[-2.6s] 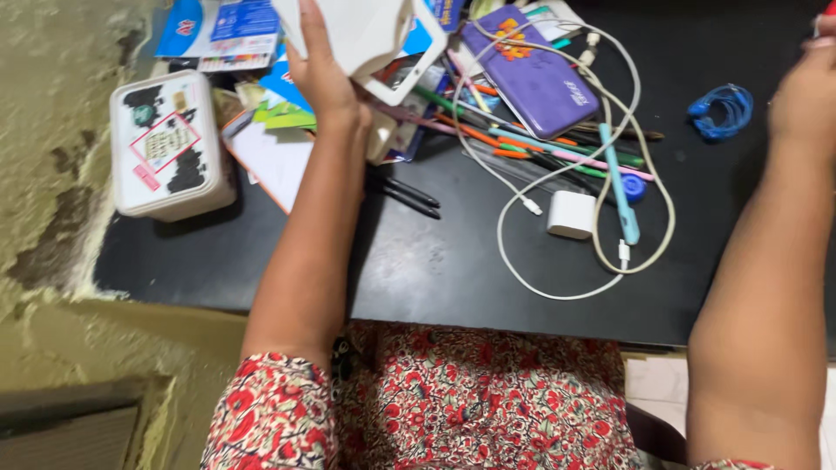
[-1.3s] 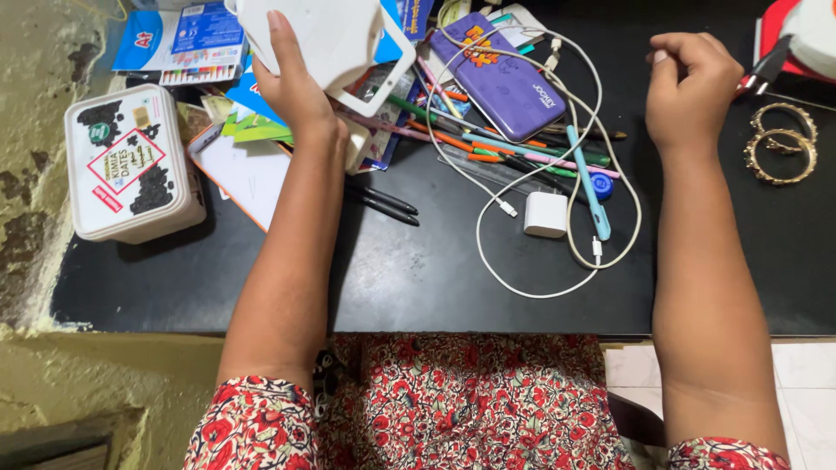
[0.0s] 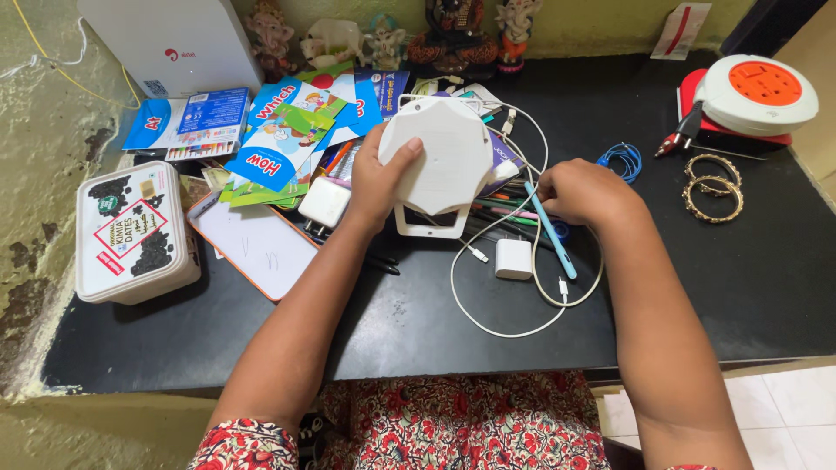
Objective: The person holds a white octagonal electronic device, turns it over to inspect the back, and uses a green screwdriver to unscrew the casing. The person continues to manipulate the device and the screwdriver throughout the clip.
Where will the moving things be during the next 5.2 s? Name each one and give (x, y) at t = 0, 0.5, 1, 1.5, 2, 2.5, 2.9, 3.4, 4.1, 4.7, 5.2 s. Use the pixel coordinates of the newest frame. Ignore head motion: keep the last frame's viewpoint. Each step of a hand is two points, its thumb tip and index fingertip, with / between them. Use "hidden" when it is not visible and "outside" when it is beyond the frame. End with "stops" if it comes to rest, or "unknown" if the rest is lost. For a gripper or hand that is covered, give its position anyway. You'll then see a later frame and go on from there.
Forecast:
white octagonal device: (436, 159) (442, 163) (434, 163) (429, 158) (431, 157) (433, 159) (436, 160) (439, 162) (449, 165) (454, 166) (458, 167)
green screwdriver: hidden (545, 197) (607, 104) (557, 127) (522, 140) (514, 140) (512, 142) stops
light blue pen-like stick: (550, 230) (550, 230) (570, 195) (534, 246) stops
white charging cable: (525, 235) (525, 235) (532, 216) (521, 237) stops
left hand: (416, 144)/(408, 125) (430, 156)/(412, 124) (420, 150)/(408, 124) (411, 146)/(399, 125) (413, 144)/(401, 125) (418, 147)/(404, 125) (421, 149)/(408, 125) (423, 149)/(408, 124) (440, 158)/(419, 126) (445, 161)/(420, 124) (451, 165)/(425, 125)
right hand: (548, 209)/(544, 200) (548, 206)/(548, 196) (600, 103)/(614, 94) (556, 132)/(570, 119) (534, 148)/(545, 131) (521, 147)/(538, 135) (517, 149)/(537, 138) (513, 151)/(535, 140) (507, 159)/(537, 149) (504, 162)/(536, 152) (513, 159)/(534, 131)

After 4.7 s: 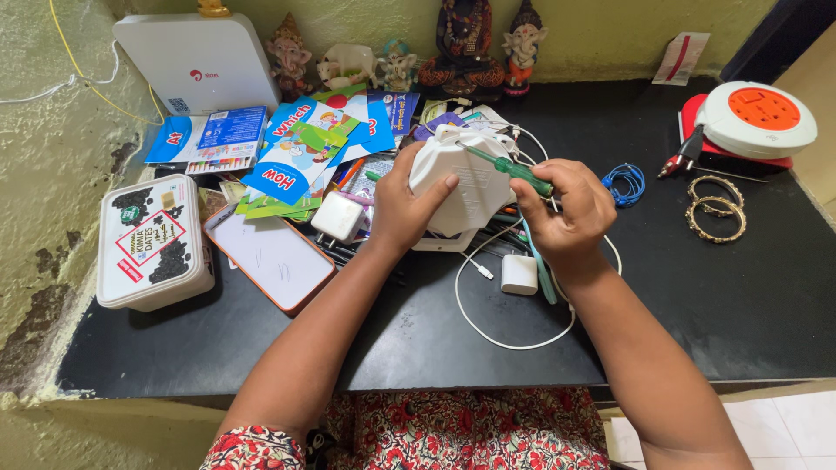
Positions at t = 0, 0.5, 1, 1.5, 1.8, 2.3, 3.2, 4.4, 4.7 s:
green screwdriver: (509, 167) (514, 165) (497, 175) (498, 181) (510, 172) (512, 171) (519, 172) stops
right hand: (510, 180)/(540, 172) (519, 178)/(540, 153) (514, 193)/(506, 186) (489, 202)/(493, 200) (516, 183)/(535, 173) (529, 180)/(535, 173) (528, 183)/(538, 187) (521, 179)/(556, 164) (522, 181)/(554, 168)

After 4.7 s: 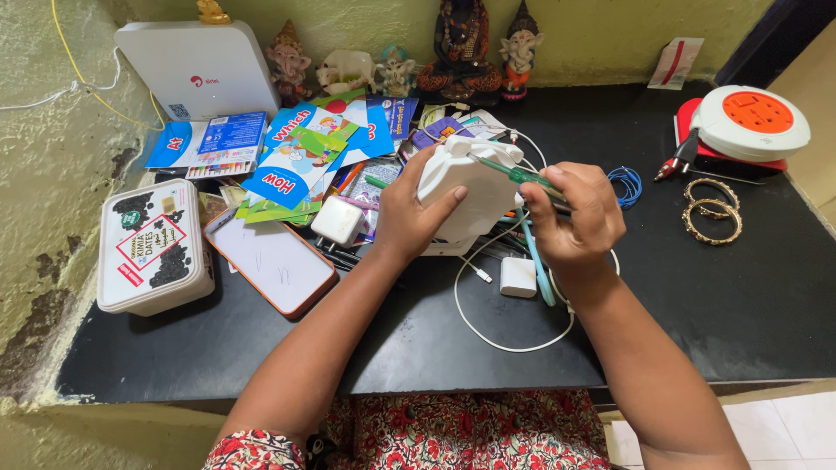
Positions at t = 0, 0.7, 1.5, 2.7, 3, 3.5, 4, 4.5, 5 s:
green screwdriver: (519, 175) (517, 176) (497, 185) (511, 195) (510, 188) (502, 189) (508, 187) (510, 196) (510, 193)
right hand: (520, 185)/(552, 172) (525, 184)/(538, 171) (509, 195)/(512, 203) (493, 211)/(537, 206) (500, 202)/(523, 201) (503, 202)/(520, 200) (521, 208)/(536, 181) (499, 222)/(538, 208) (501, 216)/(530, 199)

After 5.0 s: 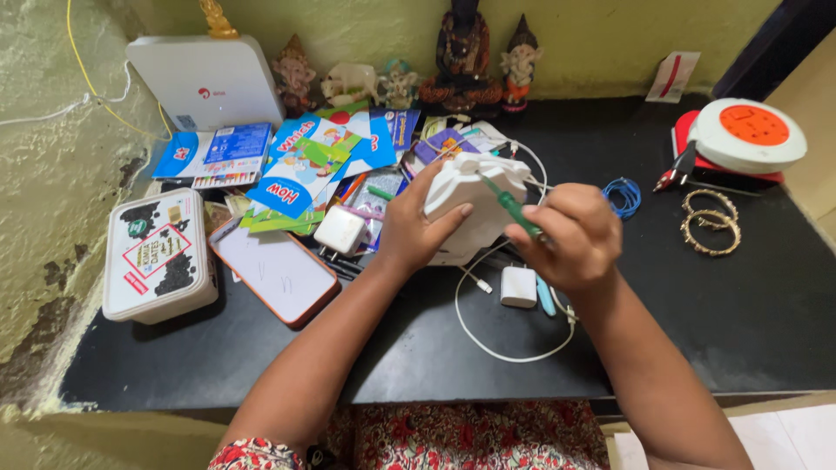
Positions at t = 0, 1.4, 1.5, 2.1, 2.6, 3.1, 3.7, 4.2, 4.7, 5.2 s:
white octagonal device: (474, 204) (424, 168) (423, 168) (418, 166) (421, 167) (423, 169) (417, 171) (431, 180) (421, 173) (413, 173)
green screwdriver: (511, 205) (482, 123) (469, 131) (437, 138) (443, 136) (448, 139) (432, 144) (460, 138) (460, 125) (436, 139)
left hand: (467, 210)/(441, 163) (415, 170)/(377, 136) (415, 169)/(377, 134) (411, 165)/(376, 134) (417, 167)/(377, 136) (421, 172)/(379, 136) (413, 169)/(375, 139) (428, 180)/(391, 144) (412, 171)/(377, 144) (405, 168)/(373, 143)
right hand: (502, 227)/(530, 210) (506, 144)/(507, 118) (494, 149)/(495, 124) (461, 160)/(455, 133) (458, 153)/(461, 130) (454, 148)/(474, 145) (446, 169)/(440, 143) (451, 149)/(471, 131) (462, 133)/(478, 115) (444, 159)/(450, 137)

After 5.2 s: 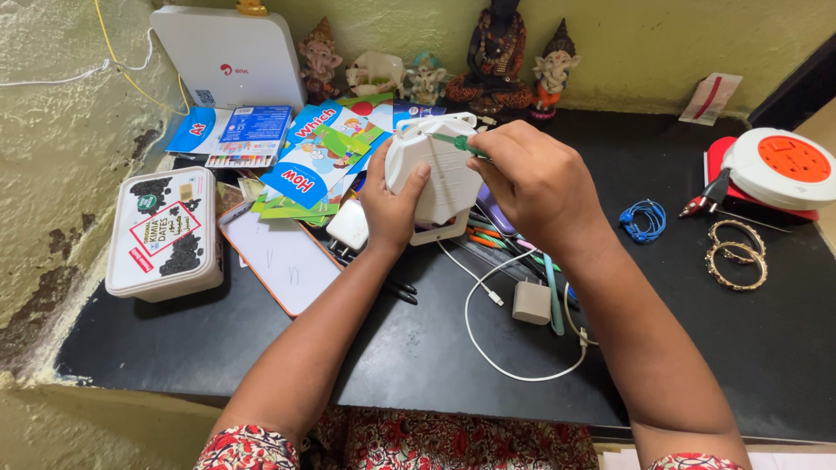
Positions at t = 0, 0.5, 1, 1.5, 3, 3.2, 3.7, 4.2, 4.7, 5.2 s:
white octagonal device: (432, 174) (432, 175) (433, 175) (433, 178) (431, 173) (432, 174) (437, 176) (437, 182) (441, 189) (443, 189)
green screwdriver: (462, 142) (455, 145) (454, 150) (464, 147) (464, 141) (464, 142) (463, 140) (450, 151) (458, 154) (465, 160)
left hand: (425, 168)/(395, 139) (425, 169)/(394, 140) (427, 170)/(397, 141) (432, 172)/(400, 140) (425, 170)/(395, 139) (425, 170)/(395, 139) (434, 173)/(401, 139) (431, 182)/(412, 138) (436, 187)/(421, 142) (437, 187)/(420, 142)
right hand: (469, 164)/(477, 142) (475, 174)/(467, 149) (468, 174)/(464, 156) (462, 160)/(478, 140) (465, 157)/(479, 140) (463, 157)/(477, 140) (467, 157)/(476, 146) (476, 177)/(469, 153) (484, 178)/(478, 156) (483, 177)/(492, 170)

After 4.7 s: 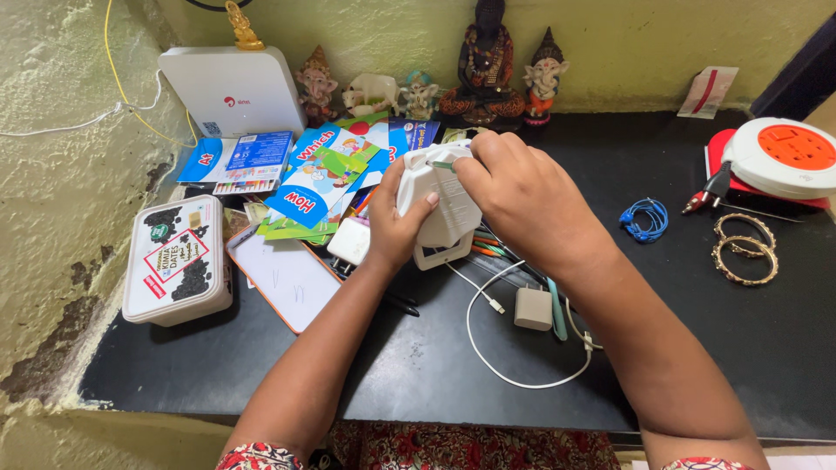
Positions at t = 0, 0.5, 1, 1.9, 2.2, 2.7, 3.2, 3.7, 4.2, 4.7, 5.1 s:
right hand: (475, 187)/(467, 166) (475, 186)/(482, 179) (468, 185)/(498, 182) (459, 179)/(470, 171) (458, 171)/(480, 178) (455, 177)/(462, 162) (465, 177)/(453, 165) (487, 173)/(475, 159) (482, 178)/(461, 167) (469, 184)/(452, 172) (469, 189)/(452, 175)

